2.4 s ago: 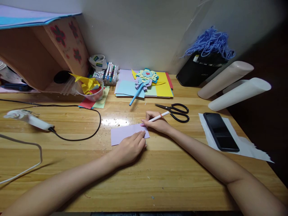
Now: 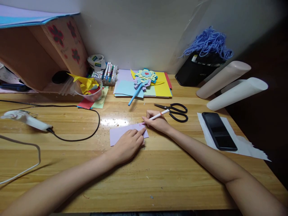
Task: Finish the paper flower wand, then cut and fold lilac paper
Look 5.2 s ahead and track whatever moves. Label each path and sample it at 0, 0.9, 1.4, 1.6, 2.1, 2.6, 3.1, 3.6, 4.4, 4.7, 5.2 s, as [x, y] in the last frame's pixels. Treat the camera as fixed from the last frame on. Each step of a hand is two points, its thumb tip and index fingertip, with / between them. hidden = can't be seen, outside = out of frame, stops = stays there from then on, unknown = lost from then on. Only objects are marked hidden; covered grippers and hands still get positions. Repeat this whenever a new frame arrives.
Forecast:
right hand: [143, 118]/[150, 122] [143, 118]/[150, 122] [143, 119]/[151, 122] [143, 118]/[150, 122] [144, 118]/[150, 121] [144, 118]/[151, 121] [144, 117]/[151, 121] [143, 119]/[150, 123] [142, 124]/[146, 122] stops

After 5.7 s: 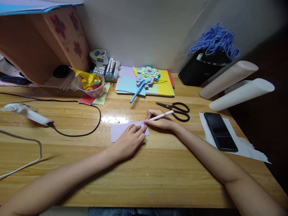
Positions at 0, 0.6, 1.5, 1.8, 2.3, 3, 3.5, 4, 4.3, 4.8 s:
left hand: [144, 141]/[142, 138] [144, 141]/[142, 138] [144, 140]/[142, 139] [144, 141]/[142, 139] [145, 141]/[142, 138] [144, 141]/[142, 139] [144, 140]/[142, 139] [143, 140]/[142, 139] [144, 140]/[142, 139] [137, 126]/[138, 128]

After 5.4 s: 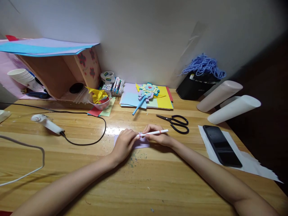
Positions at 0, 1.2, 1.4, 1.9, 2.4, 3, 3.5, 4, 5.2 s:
lilac paper strip: [137, 143] [137, 127] [151, 112] [154, 106] [150, 96] [156, 100] [156, 100] [156, 101] [159, 104]
white marker with pink tip: [153, 133] [117, 111] stops
black scissors: [172, 121] [172, 121] [172, 121] [173, 121] [168, 134] [161, 142] stops
left hand: [139, 137]/[140, 138] [117, 121]/[118, 115] [140, 124]/[139, 121] [149, 115]/[146, 118] [143, 107]/[140, 112] [150, 114]/[148, 113] [151, 114]/[149, 113] [150, 113]/[148, 113] [149, 111]/[147, 111]
right hand: [146, 136]/[146, 136] [147, 133]/[154, 133] [155, 126]/[158, 127] [179, 125]/[177, 121] [174, 127]/[161, 136] [168, 136]/[153, 147] [170, 140]/[155, 147] [167, 142]/[155, 147] [164, 145]/[155, 150]

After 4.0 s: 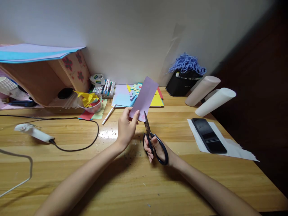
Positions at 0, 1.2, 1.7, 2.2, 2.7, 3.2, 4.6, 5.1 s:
lilac paper strip: [144, 100] [147, 102] [147, 103] [141, 103] [137, 112] [138, 112] [138, 102] [137, 100]
left hand: [139, 112]/[138, 112] [138, 110]/[137, 110] [138, 110]/[137, 110] [144, 113]/[143, 111] [150, 118]/[148, 115] [150, 118]/[149, 115] [137, 109]/[136, 111] [137, 108]/[136, 109]
right hand: [155, 137]/[147, 144] [153, 141]/[148, 147] [153, 141]/[147, 146] [161, 135]/[148, 143] [162, 134]/[148, 141] [158, 135]/[149, 140] stops

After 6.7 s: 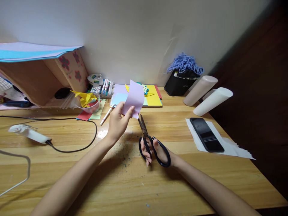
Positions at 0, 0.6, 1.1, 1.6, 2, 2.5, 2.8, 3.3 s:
lilac paper strip: [134, 100] [134, 98] [134, 101] [134, 103] [140, 106] [140, 108] [140, 111] [146, 114]
left hand: [134, 108]/[133, 109] [133, 108]/[132, 109] [133, 108]/[132, 110] [134, 109]/[133, 112] [139, 113]/[137, 115] [140, 113]/[138, 115] [139, 112]/[137, 112] [137, 110]/[136, 114]

